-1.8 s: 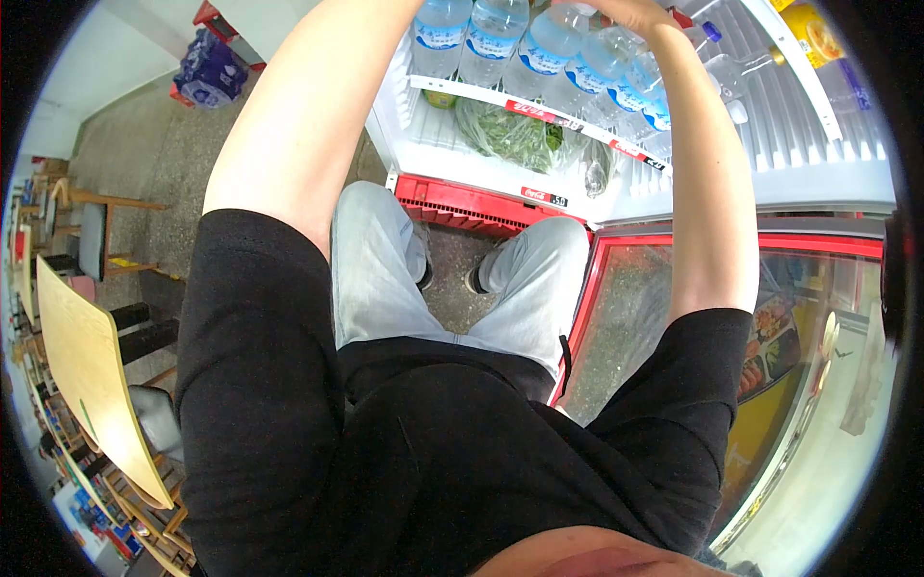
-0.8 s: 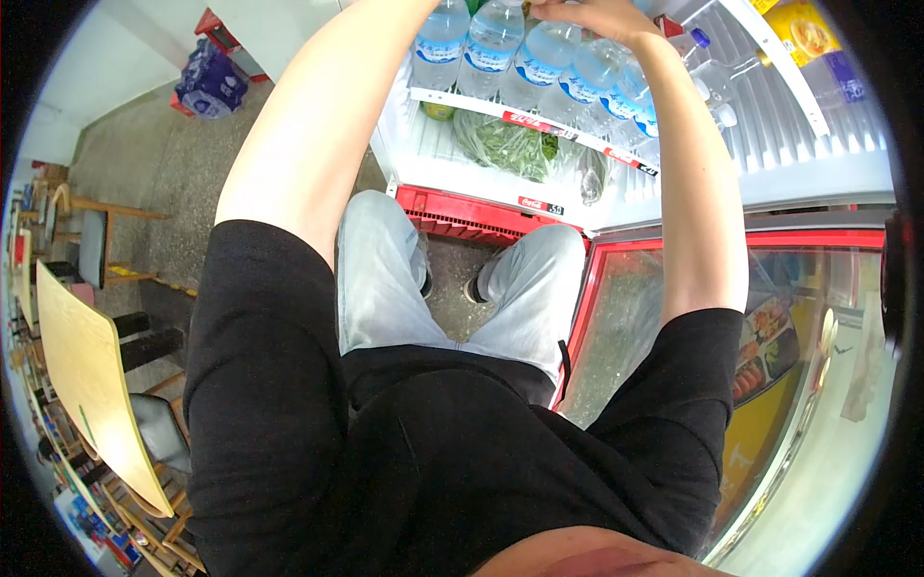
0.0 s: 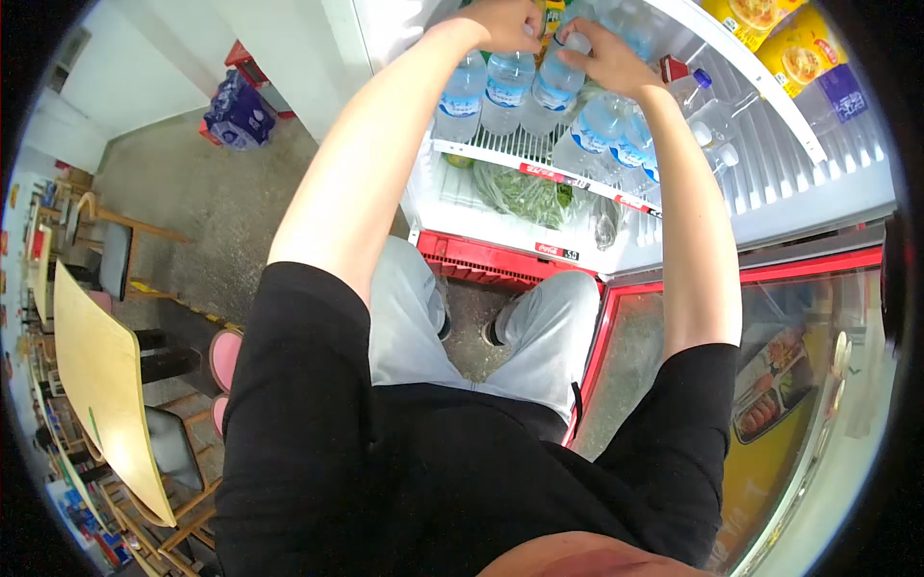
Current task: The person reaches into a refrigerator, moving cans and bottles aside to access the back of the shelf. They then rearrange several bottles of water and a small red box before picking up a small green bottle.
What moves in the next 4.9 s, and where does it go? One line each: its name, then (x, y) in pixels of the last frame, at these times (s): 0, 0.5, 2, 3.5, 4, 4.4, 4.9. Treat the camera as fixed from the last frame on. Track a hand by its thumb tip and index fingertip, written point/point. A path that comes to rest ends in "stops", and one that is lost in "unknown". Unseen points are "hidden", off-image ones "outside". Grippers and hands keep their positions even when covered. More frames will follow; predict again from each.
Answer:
clear water bottle with blue label: (591, 133) (591, 133) (590, 131) hidden hidden hidden (563, 123)
right hand: (558, 49)/(562, 34) (565, 35)/(575, 37) (614, 28)/(624, 48) unknown

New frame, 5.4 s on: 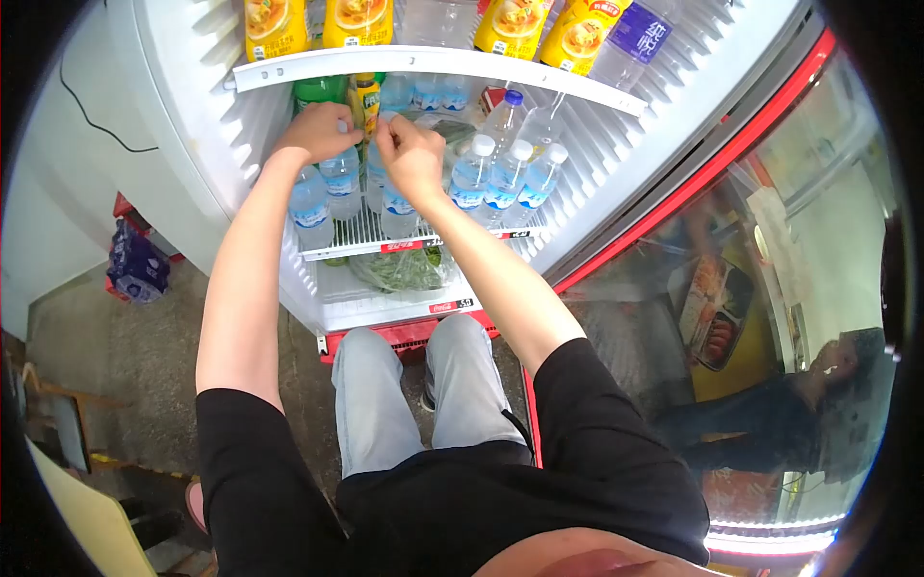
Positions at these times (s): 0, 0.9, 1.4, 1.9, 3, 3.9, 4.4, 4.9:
left hand: (357, 138)/(345, 135) (359, 137)/(345, 135) (358, 137)/(345, 133) (359, 140)/(346, 134) (358, 137)/(345, 135) (371, 123)/(345, 131) (367, 128)/(347, 129) (367, 132)/(348, 132)
right hand: (379, 126)/(392, 138) (380, 125)/(392, 136) (380, 125)/(392, 136) (373, 126)/(387, 132) (425, 102)/(438, 112) (429, 111)/(432, 117) (417, 111)/(424, 116) (438, 110)/(443, 116)

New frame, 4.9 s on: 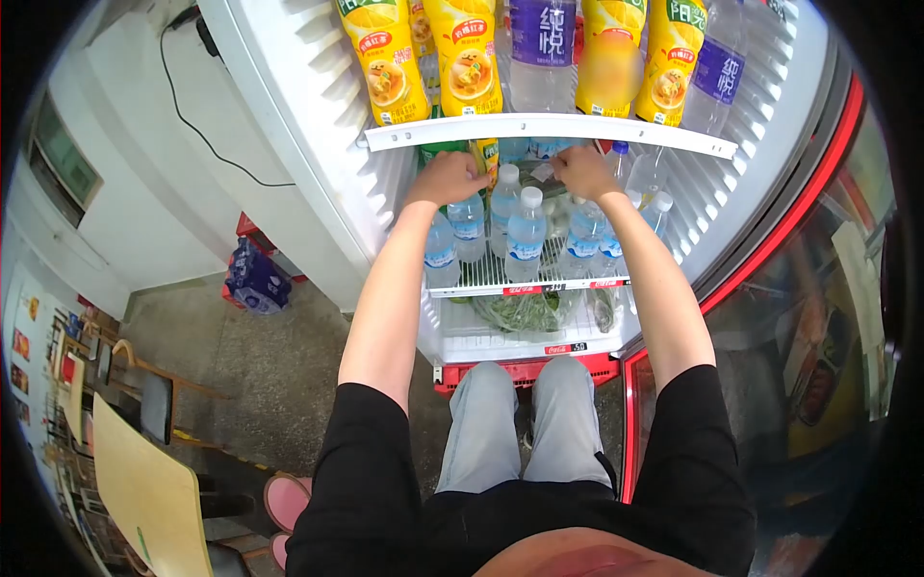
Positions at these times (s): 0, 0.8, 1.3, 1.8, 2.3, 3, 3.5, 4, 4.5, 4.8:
right hand: (553, 162)/(558, 167) (552, 163)/(551, 168) (555, 168)/(549, 169) (547, 176)/(551, 180) (544, 178)/(555, 178) (556, 168)/(564, 167) stops

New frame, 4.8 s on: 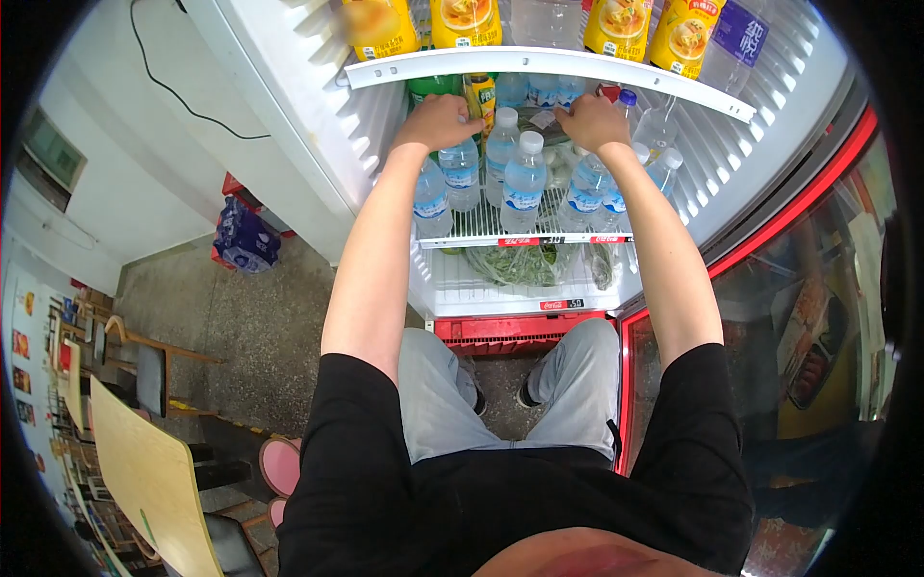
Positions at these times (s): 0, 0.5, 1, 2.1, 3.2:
right hand: (558, 112)/(577, 113) (558, 112)/(577, 114) (561, 108)/(579, 110) (579, 103)/(592, 113) (572, 111)/(586, 116)

